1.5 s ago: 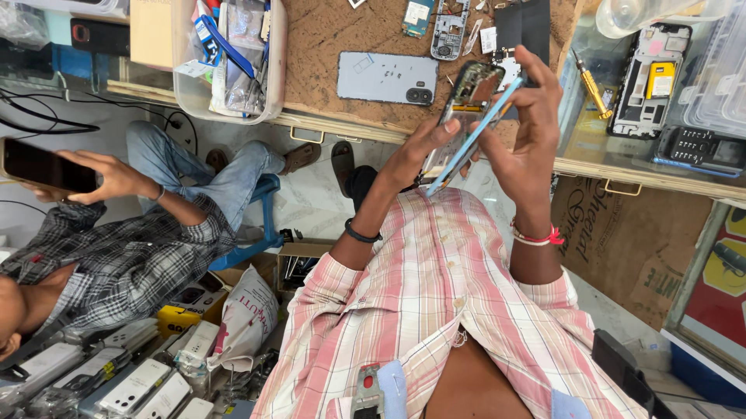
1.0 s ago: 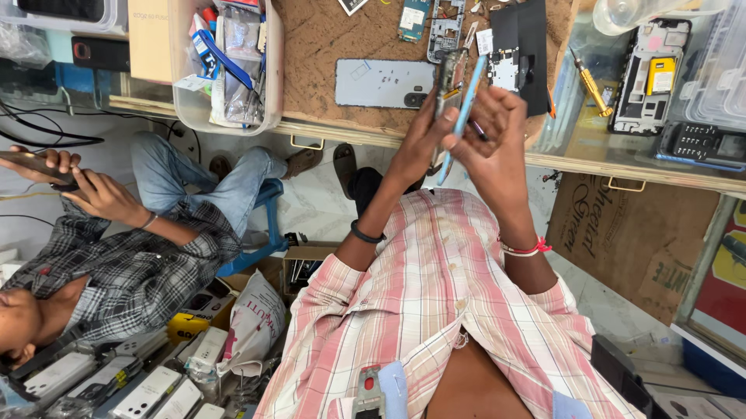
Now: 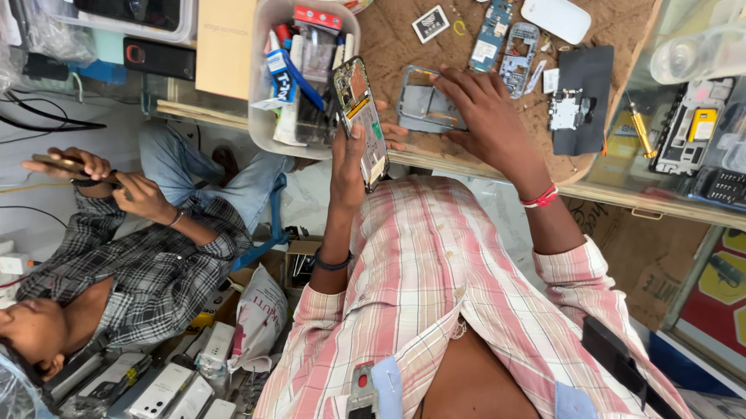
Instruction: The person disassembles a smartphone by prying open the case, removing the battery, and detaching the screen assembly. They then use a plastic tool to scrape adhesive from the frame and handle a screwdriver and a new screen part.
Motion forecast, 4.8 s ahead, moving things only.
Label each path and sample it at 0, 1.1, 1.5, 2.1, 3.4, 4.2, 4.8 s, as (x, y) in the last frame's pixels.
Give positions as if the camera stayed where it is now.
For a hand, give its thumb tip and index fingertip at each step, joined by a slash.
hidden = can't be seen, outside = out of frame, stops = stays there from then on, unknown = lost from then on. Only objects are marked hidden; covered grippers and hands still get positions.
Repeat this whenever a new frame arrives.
smartphone chassis with circuit board: (360, 121) (378, 124) (376, 135) (422, 136) (436, 156) (452, 144) (470, 128)
light blue phone rim frame: (441, 100) (458, 107) stops
black and silver motherboard cover: (569, 109) (567, 106) (437, 96) hidden hidden hidden hidden
white battery with green tab: (368, 137) (380, 141) (377, 151) (420, 154) (435, 177) (448, 165) (458, 149)
left hand: (353, 129)/(373, 100) (360, 128)/(400, 107) (337, 121)/(400, 109) (385, 137)/(430, 127) (411, 143)/(433, 77) (417, 123)/(476, 123) (431, 114)/(466, 106)
right hand: (446, 138)/(437, 78) (569, 102)/(584, 93) (447, 114)/(437, 105) (420, 166)/(415, 163) (438, 188)/(434, 178) (518, 150)/(530, 150) (505, 128)/(524, 125)

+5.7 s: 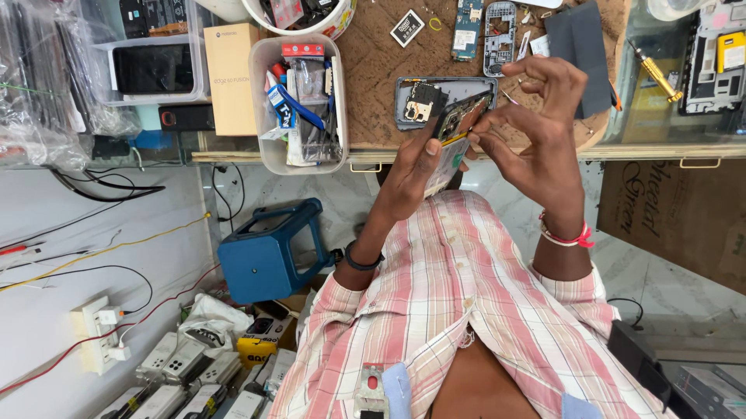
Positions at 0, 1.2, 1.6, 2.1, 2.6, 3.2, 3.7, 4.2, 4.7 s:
smartphone chassis with circuit board: (455, 140) (440, 154) (462, 153) (446, 156) (465, 152) (448, 143) (441, 125) (437, 110) (433, 118)
white battery with green tab: (448, 165) (429, 186) (435, 183) (441, 180) (453, 179) (447, 164) (445, 148) (453, 148) (473, 166)
left hand: (432, 143)/(461, 116) (406, 163)/(425, 128) (439, 169)/(463, 142) (409, 151)/(447, 138) (429, 159)/(452, 128) (408, 136)/(444, 119) (401, 129)/(441, 113) (398, 112)/(437, 95) (397, 103)/(455, 89)
right hand: (475, 140)/(486, 129) (441, 167)/(448, 163) (455, 171)/(470, 163) (483, 154)/(504, 153) (478, 150)/(496, 142) (480, 149)/(499, 145) (470, 149)/(481, 152) (477, 149)/(486, 150) (463, 172)/(470, 158)

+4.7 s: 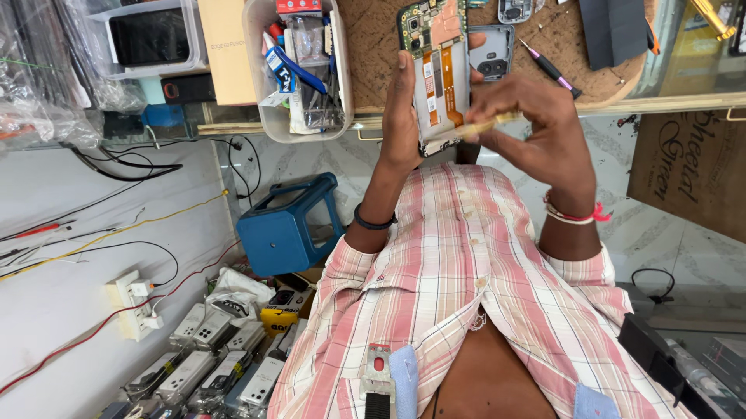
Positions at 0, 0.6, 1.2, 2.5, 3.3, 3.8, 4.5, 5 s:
smartphone chassis with circuit board: (436, 74) (397, 61) (369, 70) (381, 100) (441, 57) (472, 75) (466, 43) (492, 40)
white battery with green tab: (480, 126) (449, 152) (445, 178) (597, 15) outside stops
left hand: (396, 60)/(460, 41) (345, 52)/(401, 12) (309, 64)/(372, 16) (359, 89)/(387, 60) (385, 59)/(452, 16) (432, 90)/(460, 61) (411, 57)/(480, 9) (504, 85)/(472, 8)
right hand: (470, 133)/(477, 117) (455, 164)/(447, 151) (449, 187)/(453, 180) (597, 30)/outside (532, 48)/(544, 26) (493, 82)/(501, 82) (473, 153)/(510, 96) (505, 135)/(514, 101)

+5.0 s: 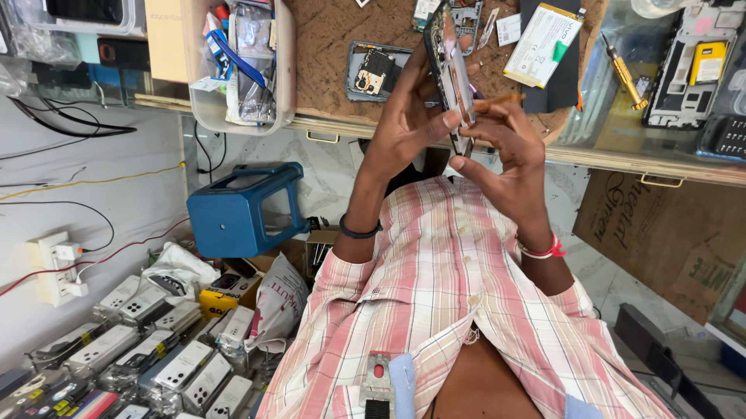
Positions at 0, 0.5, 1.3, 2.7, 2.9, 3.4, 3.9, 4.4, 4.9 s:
smartphone chassis with circuit board: (450, 72) (450, 87) (450, 93) (484, 84) (486, 88) (513, 85) (532, 93) (564, 84) (498, 79)
phone screen with flex cable: hidden (446, 89) (445, 94) (454, 95) (456, 99) (486, 94) (497, 103) (516, 102) (467, 95)
left hand: (454, 117)/(435, 38) (464, 129)/(412, 22) (454, 126)/(425, 22) (475, 128)/(438, 31) (474, 130)/(440, 33) (493, 160)/(435, 48) (504, 168)/(450, 72) (441, 129)/(447, 88) (474, 141)/(425, 60)
right hand: (452, 162)/(464, 131) (474, 162)/(473, 136) (465, 165)/(462, 136) (475, 169)/(480, 140) (474, 170)/(482, 139) (482, 174)/(495, 137) (510, 187)/(508, 166) (546, 173)/(496, 120) (477, 175)/(484, 139)

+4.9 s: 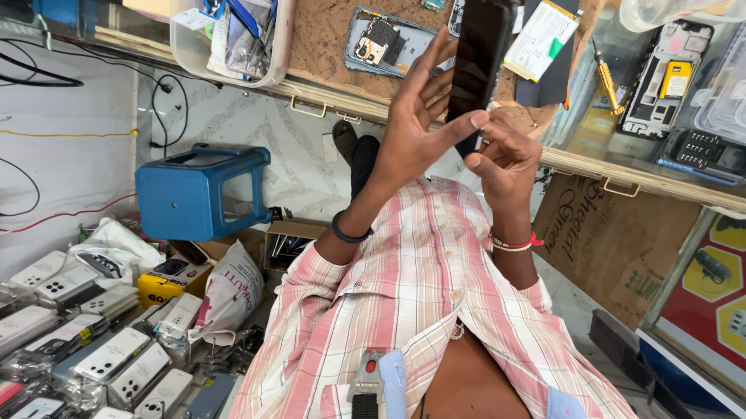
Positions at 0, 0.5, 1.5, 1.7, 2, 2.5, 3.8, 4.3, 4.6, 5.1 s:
smartphone chassis with circuit board: (502, 64) (552, 83) (598, 84) (600, 92) (586, 86) (539, 31) (507, 95) hidden hidden hidden
phone screen with flex cable: (478, 70) (453, 76) (389, 78) (357, 68) (327, 43) outside outside (313, 9) outside outside
left hand: (480, 117)/(439, 28) (480, 141)/(429, 37) (336, 79)/(384, 41) (310, 70)/(348, 41) (296, 49)/(314, 23) (289, 61)/outside (285, 36)/outside (315, 37)/outside (322, 16)/outside outside
right hand: (471, 159)/(480, 125) (496, 174)/(504, 134) (556, 158)/(566, 108) (562, 150)/(576, 108) (559, 136)/(579, 101) (513, 90)/(527, 59) (484, 143)/(496, 117) (511, 88)/(515, 65) (487, 101)/(489, 87) (497, 116)/(497, 106)

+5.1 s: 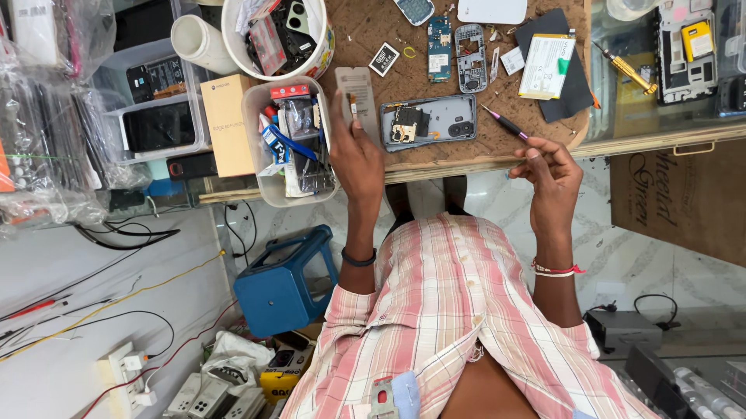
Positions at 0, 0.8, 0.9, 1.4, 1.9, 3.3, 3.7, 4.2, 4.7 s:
phone screen with flex cable: (357, 107) (361, 115) (350, 113) (351, 86) (348, 101) (348, 115) stops
left hand: (355, 122)/(332, 90) (351, 129)/(316, 103) (344, 128)/(315, 105) (359, 131)/(348, 89) (367, 134)/(350, 87) (481, 150)/(514, 121) (547, 165)/(573, 108) (497, 115)/(524, 116) (345, 96)/(416, 50)
right hand: (532, 150)/(528, 141) (521, 151)/(517, 143) (518, 151)/(514, 143) (514, 152)/(512, 145) (525, 155)/(523, 148) (510, 121)/(499, 66) (528, 109)/(503, 67) (479, 134)/(453, 105) outside

